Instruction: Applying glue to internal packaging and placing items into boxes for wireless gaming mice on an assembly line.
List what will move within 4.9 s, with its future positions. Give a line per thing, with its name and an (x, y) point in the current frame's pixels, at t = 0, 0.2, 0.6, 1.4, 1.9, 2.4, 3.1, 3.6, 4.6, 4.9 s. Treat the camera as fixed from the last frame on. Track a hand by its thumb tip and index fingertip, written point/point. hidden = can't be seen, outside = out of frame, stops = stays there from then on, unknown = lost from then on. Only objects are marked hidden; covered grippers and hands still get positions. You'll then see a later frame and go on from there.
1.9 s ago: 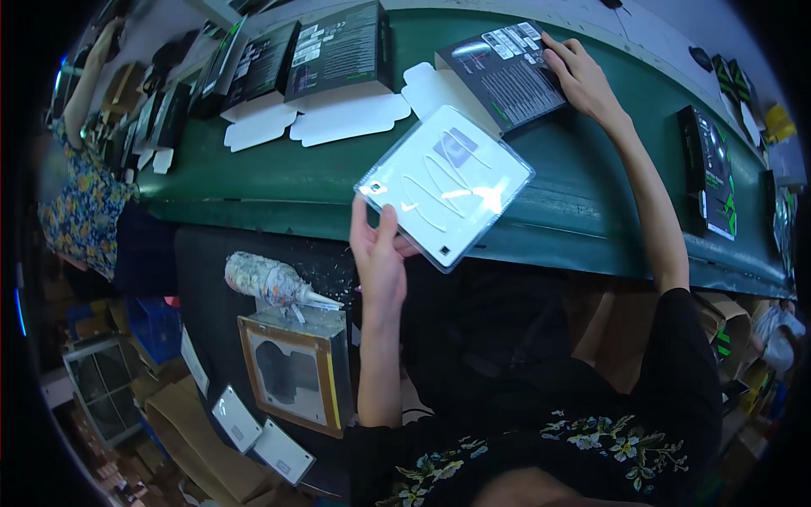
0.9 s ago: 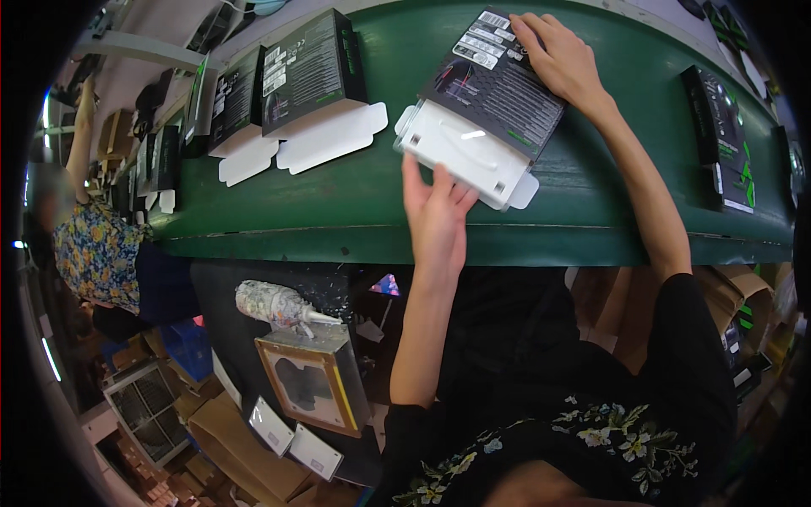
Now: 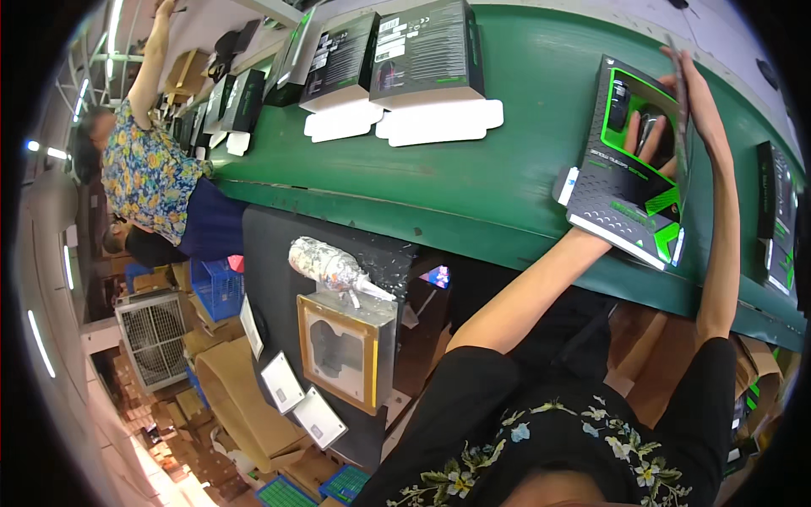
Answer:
black and green mouse box: (630, 158) (623, 169) (646, 191) (756, 226) stops
white plastic mouse tray: (281, 382) (281, 382) (281, 382) (272, 383) (269, 392) (328, 376) (345, 350) (354, 356) (327, 368) (348, 365)
black and green mouse box: (427, 61) (427, 61) (427, 61) (432, 64) (516, 92) stops
tape-wrapped glue bottle: (327, 265) (327, 265) (327, 265) (327, 265) (327, 265) (308, 264) (241, 299) (273, 322) (273, 246) (321, 270)
left hand: (653, 185)/(671, 149) (623, 143)/(651, 116) (623, 292)/(630, 274) (283, 382)/(294, 369) (270, 390)/(269, 392) (299, 406)/(305, 390) (321, 377)/(322, 372) (322, 379)/(323, 370) (319, 407)/(303, 397) (339, 402)/(315, 379)
right hand: (670, 51)/(649, 54) (601, 94)/(600, 53) (632, 91)/(629, 71) (474, 77)/(451, 42) (438, 357)/(437, 347) (295, 281)/(308, 240) (251, 332)/(230, 301) (280, 345)/(259, 325) (256, 256)/(260, 226) (301, 277)/(296, 228)

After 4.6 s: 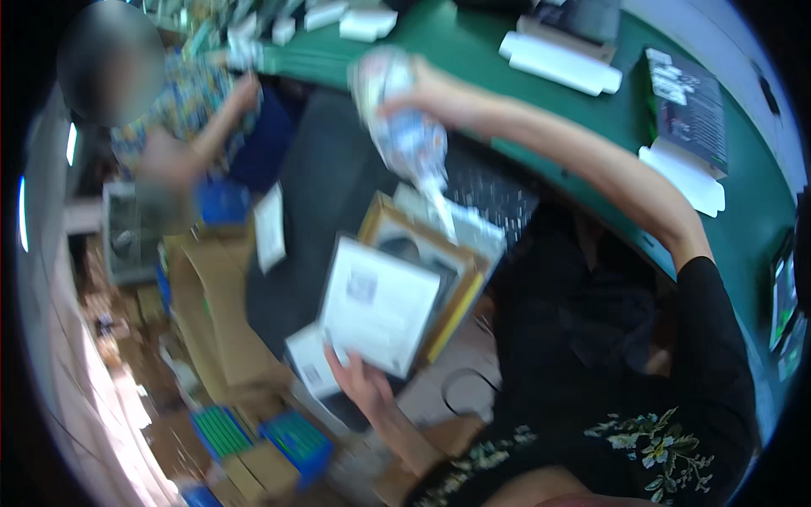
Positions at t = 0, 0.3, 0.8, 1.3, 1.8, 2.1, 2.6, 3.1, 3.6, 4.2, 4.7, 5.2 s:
white plastic mouse tray: (378, 305) (434, 308) (669, 244) (688, 194) hidden hidden hidden hidden hidden hidden hidden hidden
black and green mouse box: (686, 114) (686, 114) (713, 148) (726, 180) (738, 177) (729, 229) (735, 231) (756, 228) (772, 255) stops
tape-wrapped glue bottle: (403, 124) (430, 183) (448, 167) stops
left hand: (353, 351)/(330, 334) (408, 351)/(374, 314) (619, 242)/(606, 201) (641, 174)/(626, 144) (725, 183)/(717, 148) (723, 271)/(743, 245) (737, 257)/(746, 230) (616, 304)/(623, 296) (483, 236)/(468, 229) (488, 232)/(471, 225) (486, 238)/(467, 226) (483, 241)/(460, 226)
right hand: (378, 126)/(380, 102) (402, 181)/(407, 128) (714, 108)/(711, 84) (752, 162)/(749, 141) (775, 154)/(763, 130) unknown

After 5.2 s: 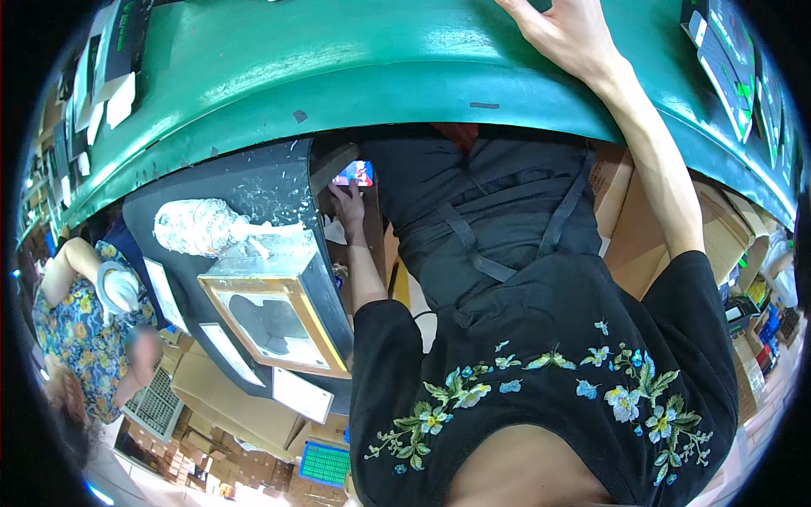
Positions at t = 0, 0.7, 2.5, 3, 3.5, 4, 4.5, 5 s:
tape-wrapped glue bottle: (204, 228) (204, 228) (204, 228) (204, 228) (212, 188) (167, 147) (129, 253) (128, 347)
white plastic mouse tray: (232, 354) (232, 354) (232, 354) (232, 354) (232, 354) (225, 355) (233, 376) (271, 346)
left hand: (352, 177)/(325, 178) (389, 192)/(360, 176) (398, 224)/(370, 209) (304, 385)/(294, 379) (308, 373)/(299, 367) (220, 350)/(207, 329) (215, 394)/(202, 379) (269, 377)/(273, 378)
right hand: outside outside outside (167, 260)/(175, 187) (197, 219)/(199, 182) (118, 114)/(131, 111) (73, 195)/(71, 173) (157, 383)/(38, 299)

